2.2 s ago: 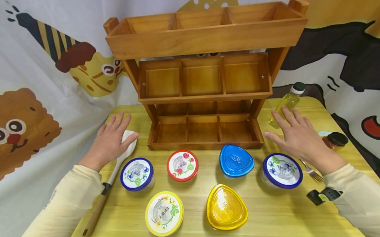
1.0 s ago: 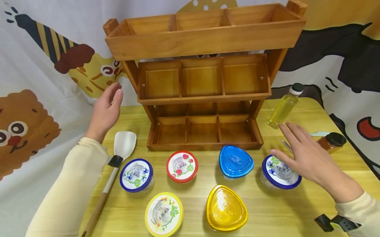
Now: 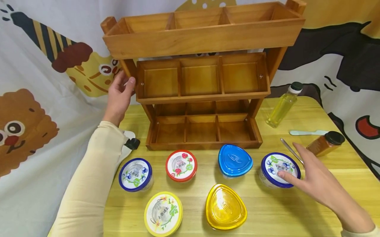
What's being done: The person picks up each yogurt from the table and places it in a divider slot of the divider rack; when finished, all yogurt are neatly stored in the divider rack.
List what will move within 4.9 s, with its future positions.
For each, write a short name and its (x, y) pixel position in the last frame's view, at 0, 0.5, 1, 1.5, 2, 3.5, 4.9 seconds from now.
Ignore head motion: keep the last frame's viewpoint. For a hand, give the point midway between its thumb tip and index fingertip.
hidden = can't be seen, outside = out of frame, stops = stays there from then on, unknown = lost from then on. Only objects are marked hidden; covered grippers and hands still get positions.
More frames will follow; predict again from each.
round yogurt cup with dark blue rim: (280, 170) (280, 170) (280, 171) (280, 170) (282, 169) (245, 119) (234, 123)
right hand: (288, 157) (287, 167) (286, 169) (286, 170) (288, 169) (250, 116) (239, 119)

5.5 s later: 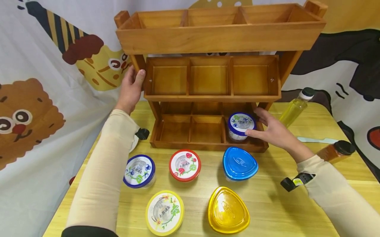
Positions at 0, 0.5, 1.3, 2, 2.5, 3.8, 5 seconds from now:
yogurt cup with blue triangular lid: (240, 164) (240, 164) (240, 164) (240, 164) (239, 164) (239, 146) (212, 119)
right hand: (252, 120) (252, 131) (247, 158) (242, 163) (241, 163) (241, 144) (215, 115)

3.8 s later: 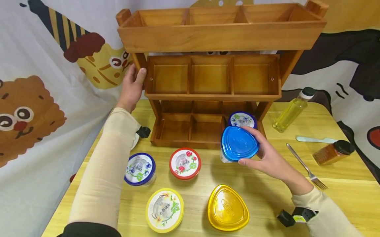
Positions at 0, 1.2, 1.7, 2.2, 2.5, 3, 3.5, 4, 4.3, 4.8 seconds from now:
yogurt cup with blue triangular lid: (239, 145) (213, 117) (208, 120) (207, 122) stops
right hand: (242, 143) (215, 114) (210, 117) (209, 118) unknown

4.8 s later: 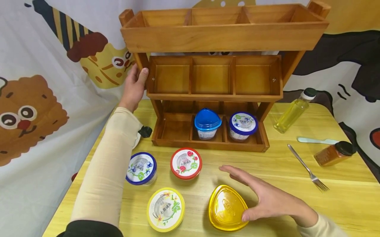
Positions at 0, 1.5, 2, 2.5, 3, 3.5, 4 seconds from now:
yogurt cup with yellow triangular lid: (228, 209) (229, 208) (229, 206) (230, 183) (218, 153) (196, 130) (180, 124)
right hand: (232, 189) (228, 203) (229, 202) (232, 179) (220, 149) (197, 125) (181, 117)

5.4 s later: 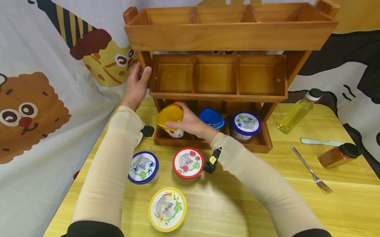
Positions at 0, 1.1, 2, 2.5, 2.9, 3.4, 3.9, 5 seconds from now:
right hand: (170, 112) (172, 119) (172, 114) (179, 114) (185, 125) (196, 142) (202, 152) (193, 160)

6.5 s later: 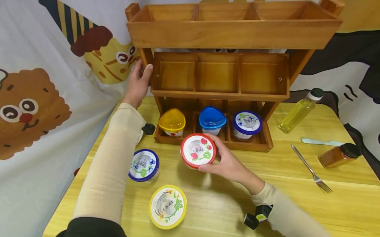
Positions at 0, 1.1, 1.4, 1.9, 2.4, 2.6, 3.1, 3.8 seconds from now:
round strawberry yogurt cup with red rim: (198, 151) (267, 78) (272, 74) (274, 74) (271, 72) (269, 71) stops
right hand: (201, 151) (272, 81) (277, 77) (278, 76) (275, 71) stops

